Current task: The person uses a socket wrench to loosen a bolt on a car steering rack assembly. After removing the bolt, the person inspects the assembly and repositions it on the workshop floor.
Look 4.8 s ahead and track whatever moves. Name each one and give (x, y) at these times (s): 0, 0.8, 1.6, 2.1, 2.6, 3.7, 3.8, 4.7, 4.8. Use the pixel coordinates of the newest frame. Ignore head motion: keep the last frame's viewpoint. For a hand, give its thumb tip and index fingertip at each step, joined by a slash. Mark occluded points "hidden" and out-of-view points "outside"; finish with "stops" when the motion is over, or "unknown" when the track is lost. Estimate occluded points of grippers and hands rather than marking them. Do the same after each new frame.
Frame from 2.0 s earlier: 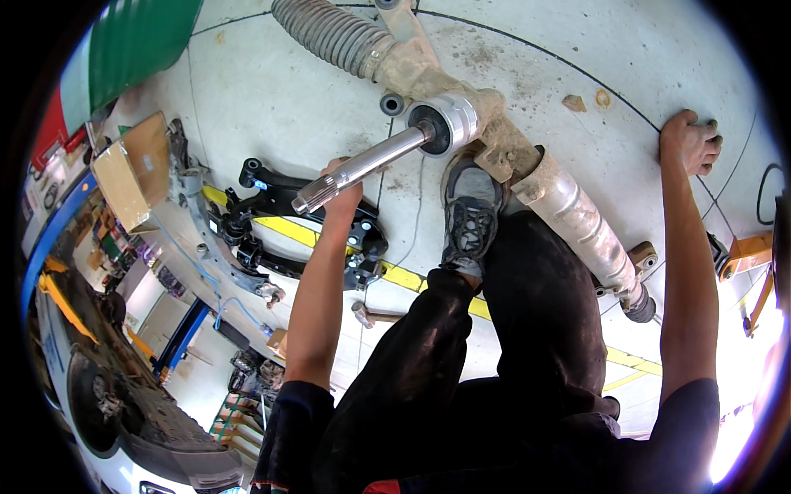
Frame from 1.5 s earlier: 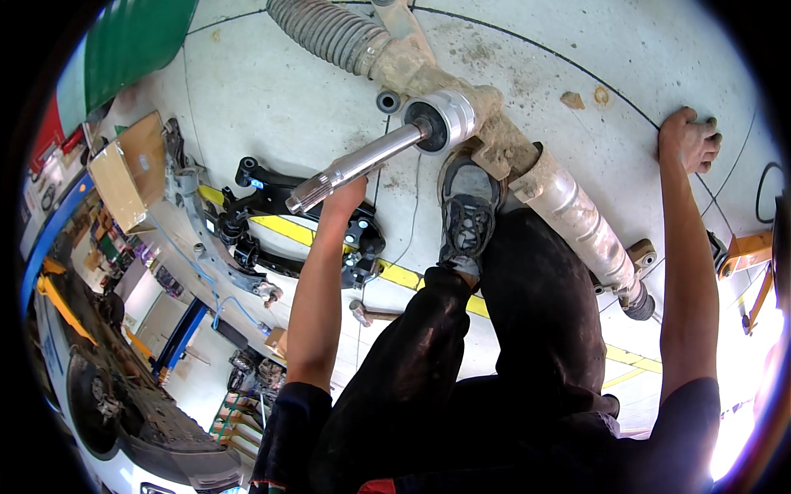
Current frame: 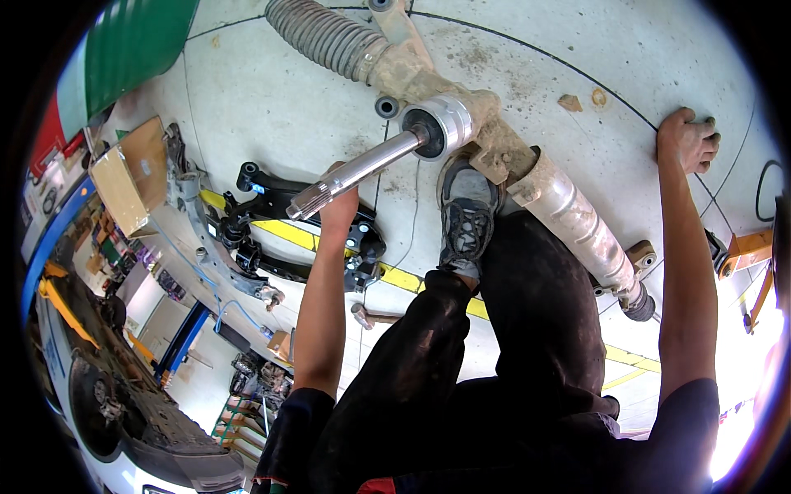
left hand: (354, 166)/(350, 175) (342, 166)/(346, 164) (358, 166)/(356, 180) (367, 166)/(366, 173) (367, 172)/(367, 183) (354, 170)/(354, 181) (354, 169)/(354, 173) stops

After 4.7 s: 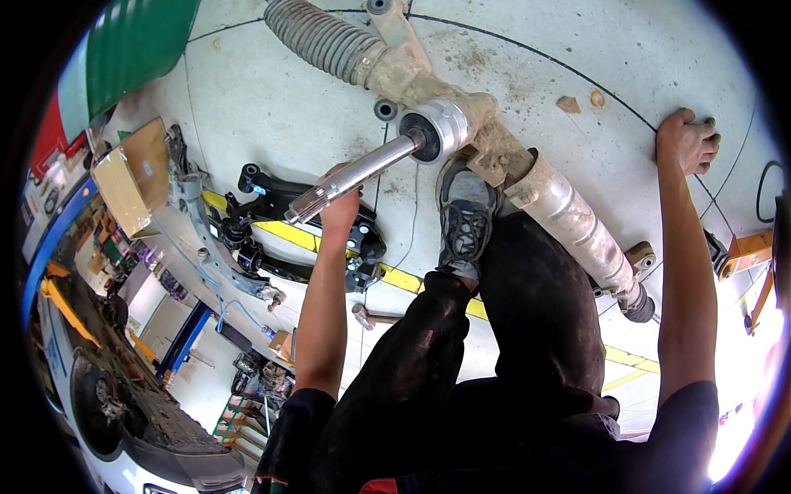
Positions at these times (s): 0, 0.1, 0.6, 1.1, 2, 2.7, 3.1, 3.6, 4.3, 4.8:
left hand: (353, 174)/(354, 170) (354, 174)/(356, 172) (355, 175)/(356, 177) (355, 165)/(354, 165) (374, 173)/(352, 147) (354, 154)/(358, 195) (365, 144)/(363, 189) stops

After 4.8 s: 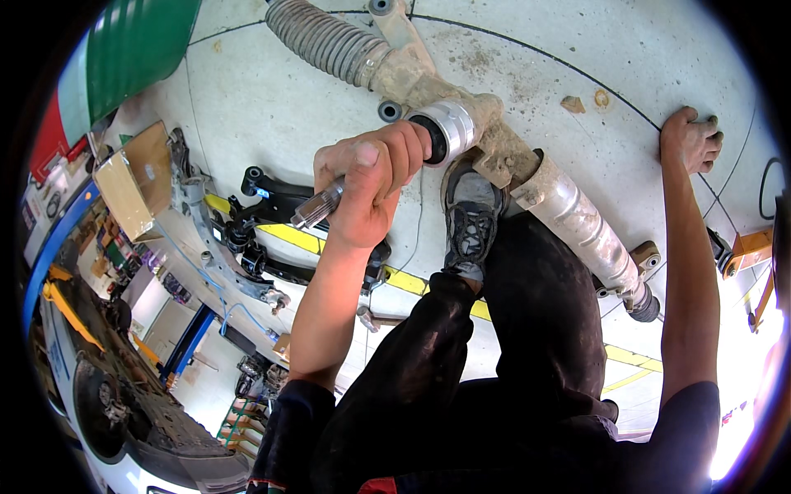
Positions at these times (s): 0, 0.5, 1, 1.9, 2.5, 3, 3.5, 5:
car steering rack assembly: (499, 143) (499, 143) (499, 143) (499, 143) (498, 143) (498, 143) (499, 142) (512, 133)

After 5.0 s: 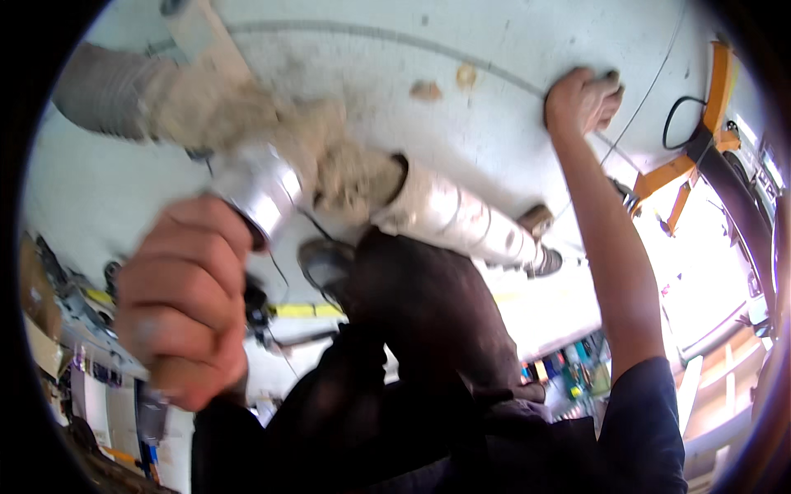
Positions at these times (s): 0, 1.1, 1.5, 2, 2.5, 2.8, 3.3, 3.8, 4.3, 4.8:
car steering rack assembly: (346, 170) (420, 211) (476, 227) (509, 286) (497, 252) (497, 245) (505, 252) (514, 267) stops
left hand: (203, 343)/(198, 328) (260, 179)/(278, 92) (480, 256)/(462, 202) (469, 296)/(518, 280) (524, 458)/(546, 454) (526, 456)/(544, 451) (522, 486)/(538, 479) unknown
right hand: (586, 69)/(618, 77) (511, 259)/(528, 213) (518, 287)/(542, 254) (513, 304)/(528, 273) (500, 285)/(524, 259) (498, 279)/(522, 251) (504, 282)/(525, 252) (519, 278)/(522, 266) (499, 287)/(513, 255) (511, 274)/(511, 254)

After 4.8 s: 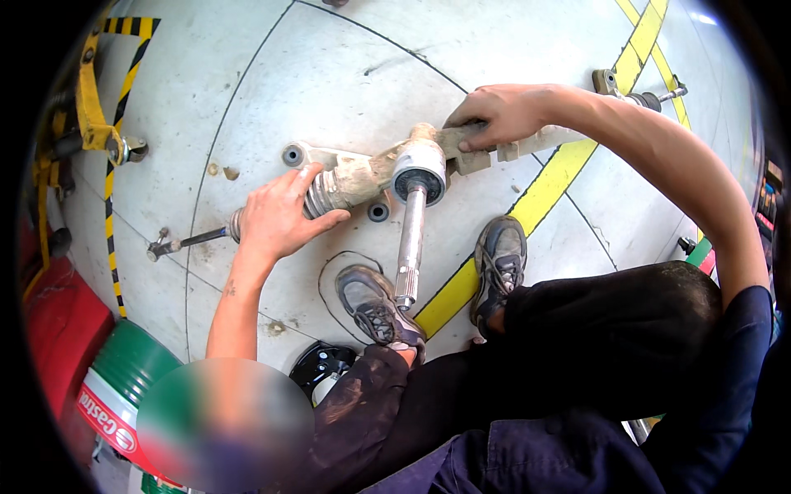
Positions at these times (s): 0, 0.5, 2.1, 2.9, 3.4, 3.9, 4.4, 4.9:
car steering rack assembly: (460, 143) (452, 146) (432, 156) (449, 155) (452, 152) (458, 153) (454, 148) (455, 147)
left hand: (344, 216)/(317, 167) (331, 215)/(308, 174) (159, 236)/(170, 254) (216, 296)/(226, 314) (222, 298)/(236, 313) (281, 275)/(235, 250) (283, 259)/(247, 226) (277, 256)/(248, 232)
right hand: (466, 146)/(464, 131) (495, 174)/(455, 121) (525, 162)/(486, 120) (526, 163)/(492, 122) (531, 162)/(497, 119) (558, 157)/(524, 102) (554, 135)/(526, 101) (545, 133)/(517, 98)

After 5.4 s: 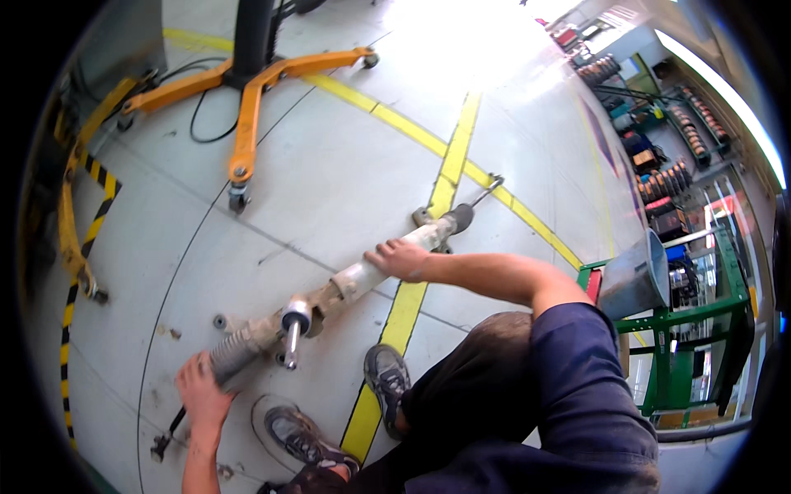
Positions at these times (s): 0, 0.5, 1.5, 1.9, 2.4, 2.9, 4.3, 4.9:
car steering rack assembly: (326, 298) (321, 296) (318, 311) (318, 311) (322, 315) (301, 283) (369, 276) (373, 277)
left hand: (229, 389)/(204, 356) (220, 378)/(209, 348) (215, 398)/(210, 392) (230, 402)/(213, 386) (268, 408)/(238, 379) (221, 353)/(204, 321) (276, 451)/(270, 460) (279, 449)/(273, 458)
right hand: (393, 267)/(369, 253) (400, 269)/(372, 252) (397, 197)/(386, 188) (382, 190)/(375, 183) (370, 232)/(374, 232) (375, 215)/(378, 223) (360, 354)/(337, 361) (371, 359)/(364, 357)

